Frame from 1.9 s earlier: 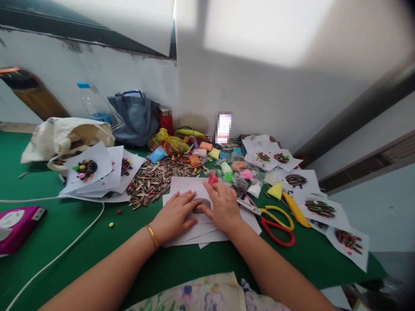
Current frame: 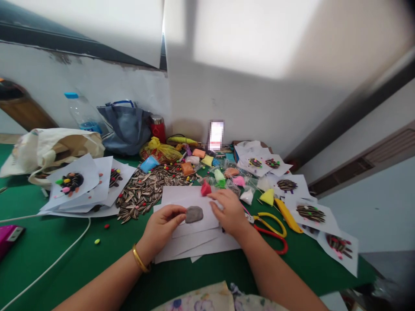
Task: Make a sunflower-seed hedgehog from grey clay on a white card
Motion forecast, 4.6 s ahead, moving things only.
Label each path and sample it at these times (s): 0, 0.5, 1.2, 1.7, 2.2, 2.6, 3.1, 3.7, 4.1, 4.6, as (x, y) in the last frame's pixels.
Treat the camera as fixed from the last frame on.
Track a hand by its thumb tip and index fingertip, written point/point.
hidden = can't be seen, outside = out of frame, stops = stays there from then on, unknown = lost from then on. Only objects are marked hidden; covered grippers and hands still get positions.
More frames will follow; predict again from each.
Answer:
small clear bag of dark clay: (230, 196) (233, 192) (189, 217) (192, 215) (192, 220) (193, 221) (193, 221) (227, 199) (232, 193) (190, 217)
left hand: (186, 215)/(186, 213) (185, 214)/(185, 209) (183, 220)/(185, 219) (186, 221)/(188, 219) (185, 223)/(190, 219) (189, 229)/(195, 218) (188, 226)/(192, 222) (182, 220)/(181, 230) (184, 221)/(185, 224) (183, 220)/(186, 215)
right hand: (214, 202)/(208, 196) (234, 188)/(233, 185) (199, 216)/(194, 216) (199, 212)/(194, 215) (198, 215)/(194, 218) (197, 215)/(193, 218) (191, 225)/(189, 220) (228, 192)/(230, 189) (229, 193)/(230, 191) (194, 221)/(189, 214)

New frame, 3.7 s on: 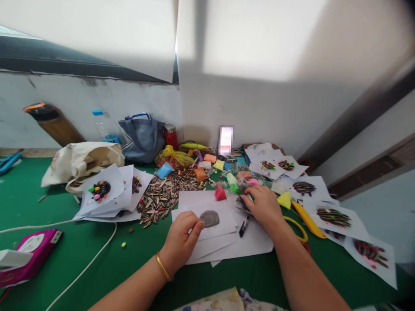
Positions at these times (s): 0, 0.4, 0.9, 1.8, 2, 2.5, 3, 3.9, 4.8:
small clear bag of dark clay: (243, 202) (247, 196) (209, 220) (210, 221) (209, 224) (208, 222) (209, 219) (210, 226) (211, 224)
left hand: (201, 223)/(201, 232) (204, 224)/(205, 227) (202, 223)/(204, 219) (204, 224)/(209, 225) (207, 229)/(208, 226) (205, 227)/(207, 222) (203, 224)/(207, 220) (207, 228)/(204, 229) (205, 226)/(210, 227)
right hand: (243, 195)/(244, 193) (244, 196)/(245, 194) (213, 224)/(208, 217) (212, 227)/(209, 223) (212, 227)/(211, 228) (212, 228)/(212, 230) (213, 225)/(208, 223) (210, 228)/(207, 225) (210, 227)/(211, 226)

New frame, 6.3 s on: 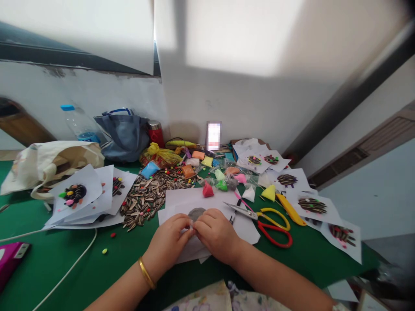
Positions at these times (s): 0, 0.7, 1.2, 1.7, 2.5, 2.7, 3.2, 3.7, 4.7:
white card with grey clay hedgehog body: (196, 215) (196, 215) (196, 215) (196, 215) (196, 215) (196, 215) (196, 215) (189, 232) (177, 234)
small clear bag of dark clay: (193, 226) (194, 227) (199, 239) (198, 232) (200, 232) (215, 214) (230, 201) (230, 194) (230, 194)
small piece of black clay: hidden hidden hidden hidden hidden (190, 219) (176, 204) (170, 202) (186, 220)
left hand: (193, 229)/(194, 230) (191, 227)/(192, 227) (199, 239)/(197, 247) (198, 235)/(199, 235) (197, 230)/(195, 233) (190, 223)/(189, 221) (178, 206)/(178, 198) (173, 201)/(172, 202) (189, 220)/(187, 234)
right hand: (193, 230)/(194, 230) (197, 228)/(196, 229) (200, 241)/(206, 243) (199, 234)/(200, 231) (201, 232)/(199, 234) (213, 214)/(212, 209) (230, 202)/(223, 194) (211, 223)/(201, 218) (188, 231)/(184, 217)

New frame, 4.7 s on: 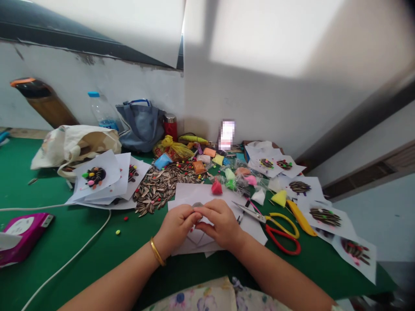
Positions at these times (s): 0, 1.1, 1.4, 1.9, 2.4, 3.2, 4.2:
small piece of black clay: (196, 213) (206, 203) (204, 205) (207, 203) (207, 205) (207, 203) (204, 208)
left hand: (199, 213)/(196, 226) (205, 209)/(208, 202) (202, 207)/(204, 203) (191, 206)/(201, 202) (191, 207)/(201, 202) (196, 205)/(201, 199) (205, 208)/(203, 213)
right hand: (198, 223)/(195, 209) (208, 204)/(207, 207) (208, 205)/(205, 206) (216, 206)/(207, 199) (217, 213)/(206, 202) (209, 204)/(207, 203) (207, 210)/(202, 207)

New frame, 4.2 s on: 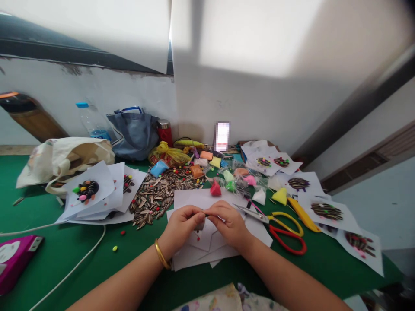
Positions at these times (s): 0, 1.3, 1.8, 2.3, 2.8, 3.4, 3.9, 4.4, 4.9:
left hand: (206, 214)/(205, 219) (207, 216)/(208, 224) (208, 216)/(207, 228) (206, 216)/(206, 217) (209, 219)/(209, 226) (205, 211)/(205, 221) (205, 212)/(206, 222) (207, 215)/(207, 225) (208, 216)/(207, 218)

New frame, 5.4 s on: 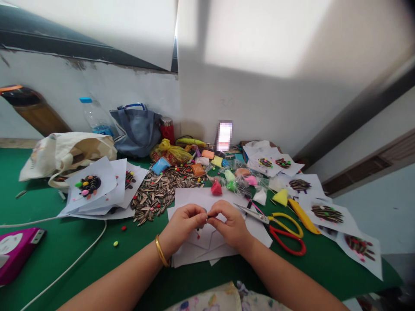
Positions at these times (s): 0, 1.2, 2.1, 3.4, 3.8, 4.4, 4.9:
small piece of black clay: (209, 217) (213, 209) (209, 205) (207, 204) stops
left hand: (209, 215)/(206, 218) (203, 208)/(204, 214) (197, 215)/(203, 204) stops
right hand: (207, 219)/(210, 219) (213, 211)/(209, 209) (213, 214)/(207, 203) (213, 214)/(206, 201) (212, 213)/(204, 202) (214, 213)/(207, 203) (211, 211)/(205, 198)

